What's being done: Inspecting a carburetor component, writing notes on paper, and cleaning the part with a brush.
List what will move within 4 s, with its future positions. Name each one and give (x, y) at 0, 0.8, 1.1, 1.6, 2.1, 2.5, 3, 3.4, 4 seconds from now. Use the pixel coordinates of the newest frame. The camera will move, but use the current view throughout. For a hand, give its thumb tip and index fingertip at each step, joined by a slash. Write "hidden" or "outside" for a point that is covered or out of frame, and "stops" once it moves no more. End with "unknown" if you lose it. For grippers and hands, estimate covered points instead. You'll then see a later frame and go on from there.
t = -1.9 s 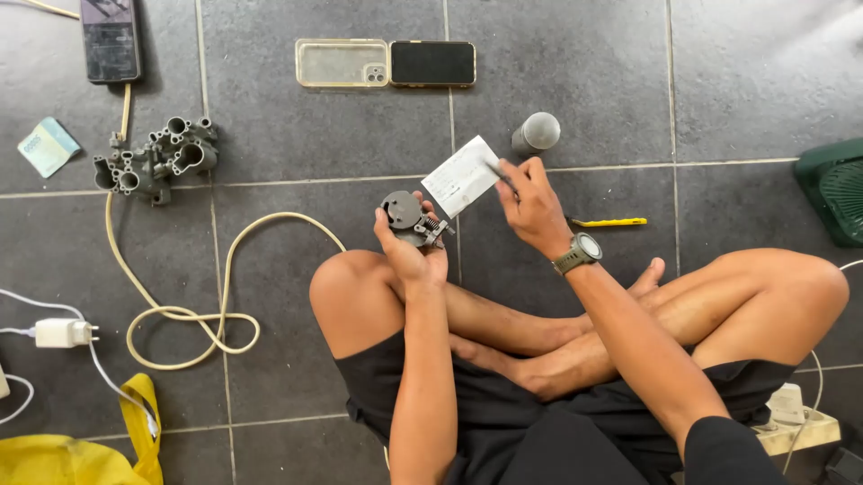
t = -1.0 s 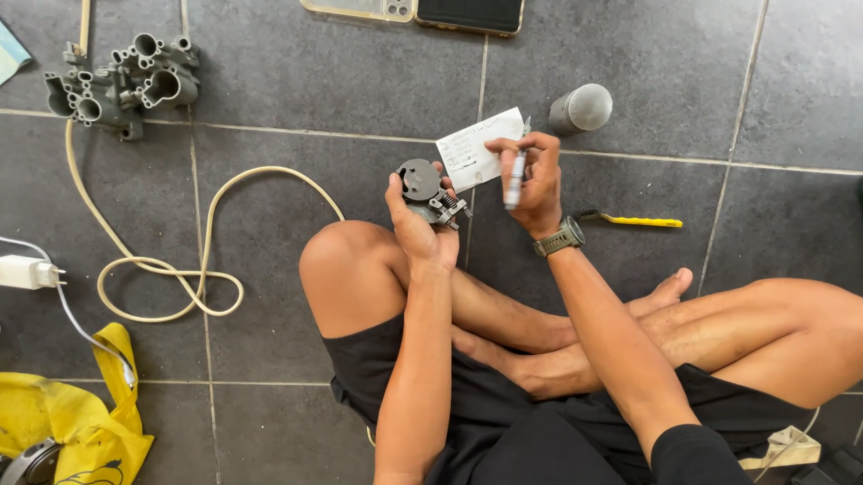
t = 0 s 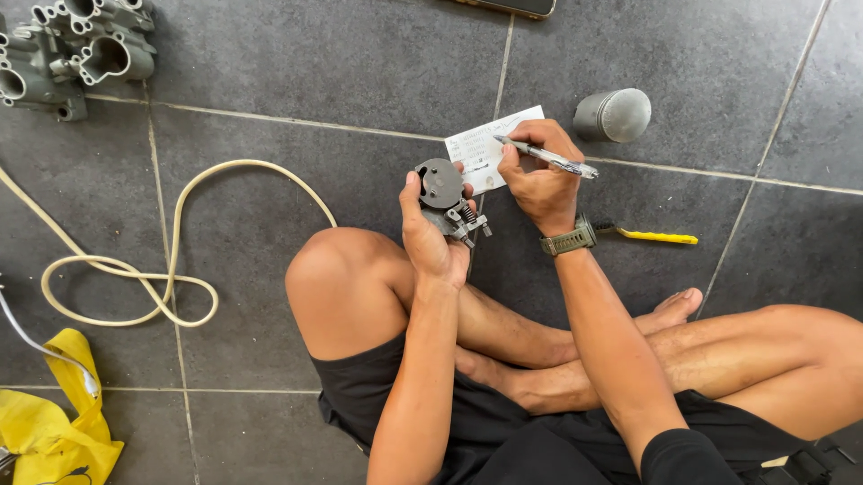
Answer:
silver pen: (546, 156) (542, 159) (540, 160) (546, 157) (549, 157) (549, 155) (551, 155) (563, 156) (579, 178)
right hand: (507, 138)/(513, 137) (508, 138)/(512, 140) (505, 138)/(509, 141) (513, 134)/(517, 139) (515, 135)/(520, 138) (517, 133)/(521, 138) (520, 132)/(525, 137) (530, 135)/(533, 137) (552, 145)/(556, 148)

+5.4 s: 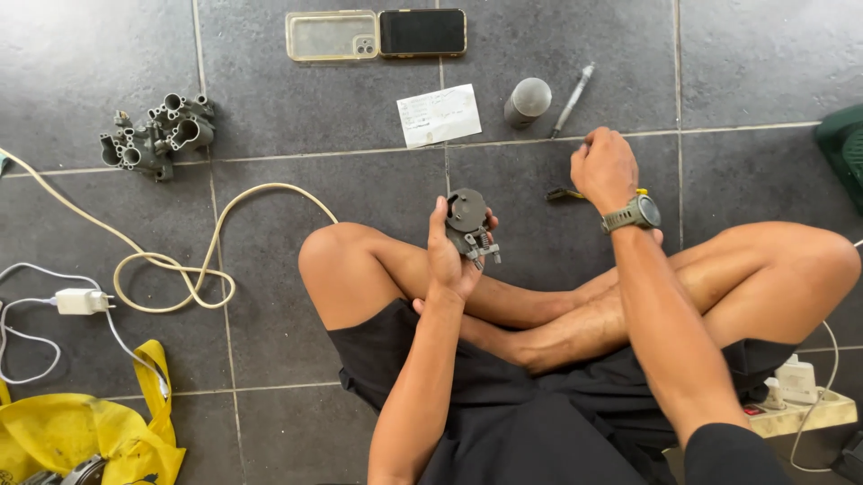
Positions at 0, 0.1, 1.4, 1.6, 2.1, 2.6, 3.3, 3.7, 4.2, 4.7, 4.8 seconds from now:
gray carburetor part with round top and spring: (469, 222) (474, 227) (505, 229) stops
yellow-handled wire brush: (580, 195) (580, 195) (548, 214) (543, 220) (548, 221) (556, 214) (544, 230) (545, 219) (545, 221) (547, 213) (542, 221)
left hand: (436, 196)/(475, 201) (443, 201)/(483, 206) (488, 203)/(505, 199) (490, 205)/(504, 202) (492, 206)/(510, 205) stops
right hand: (581, 150)/(591, 144) (579, 174)/(593, 162) (557, 211)/(569, 215) (545, 219)/(557, 221) (546, 221)/(556, 221) (554, 215)/(564, 213) (548, 232)/(553, 232) (550, 218)/(563, 218) (546, 223)/(557, 222) (550, 215)/(561, 214) (545, 218)/(555, 220)

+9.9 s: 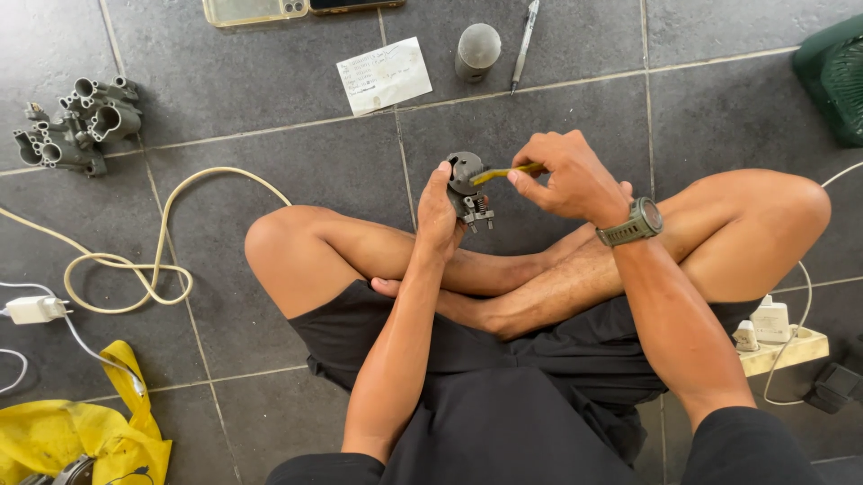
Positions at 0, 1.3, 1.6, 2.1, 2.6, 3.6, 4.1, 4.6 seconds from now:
gray carburetor part with round top and spring: (468, 186) (370, 139) (360, 133) stops
silver pen: (525, 44) (536, 18) (397, 25) (391, 49) (381, 55) stops
yellow-handled wire brush: (511, 171) (553, 171) stops
left hand: (444, 162)/(469, 167) (337, 121)/(367, 120) (329, 120)/(356, 113) (334, 116)/(355, 101) (330, 118)/(348, 103) stops
right hand: (510, 174)/(516, 174) outside/(560, 4) (404, 40)/(413, 39) (385, 52)/(388, 49) (368, 62)/(367, 59) (366, 61)/(366, 58) (370, 61)/(368, 59) (372, 58)/(371, 58)

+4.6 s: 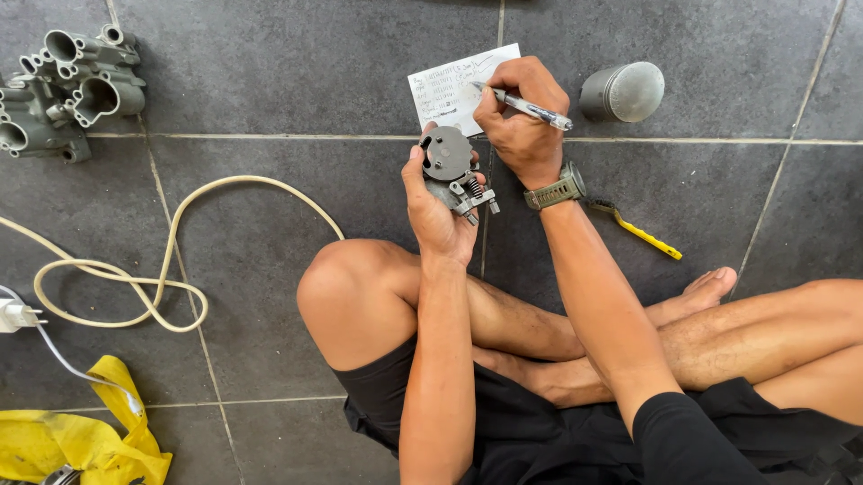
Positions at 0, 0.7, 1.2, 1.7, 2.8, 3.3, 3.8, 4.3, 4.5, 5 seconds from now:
gray carburetor part with round top and spring: (453, 167) (455, 167) (456, 167) (447, 175) (537, 287) (533, 265) (537, 266) (538, 269) (538, 275) (541, 277)
silver pen: (523, 105) (524, 108) (535, 105) (723, 125) (730, 153) stops
yellow-handled wire brush: (641, 233) (641, 233) (641, 233) (641, 233) (619, 230) (590, 285) (602, 269) (598, 275) (602, 269) (614, 267)
left hand: (415, 151)/(433, 123) (415, 151)/(433, 123) (417, 150)/(435, 125) (407, 156)/(431, 129) (520, 257)/(544, 264) (512, 237)/(531, 225) (514, 240)/(537, 228) (516, 240)/(539, 231) (522, 245)/(542, 237) (526, 244)/(548, 237)
right hand: (492, 86)/(493, 88) (499, 91)/(496, 92) (508, 79)/(512, 89) (657, 131)/(657, 136) (620, 242)/(633, 237) (585, 287)/(586, 277) (599, 270)/(612, 268) (589, 278)/(602, 273) (594, 271)/(608, 267) (608, 269)/(621, 265)

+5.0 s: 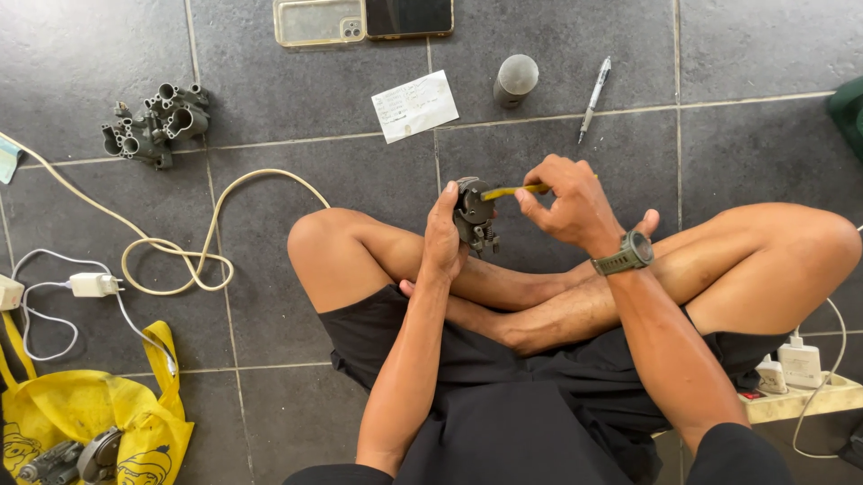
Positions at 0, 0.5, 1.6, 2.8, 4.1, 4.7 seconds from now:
right hand: (514, 191)/(527, 190) (508, 203)/(518, 198) (513, 196)/(526, 196) (508, 207)/(518, 206) (515, 207)/(523, 193) (515, 206)/(522, 197)

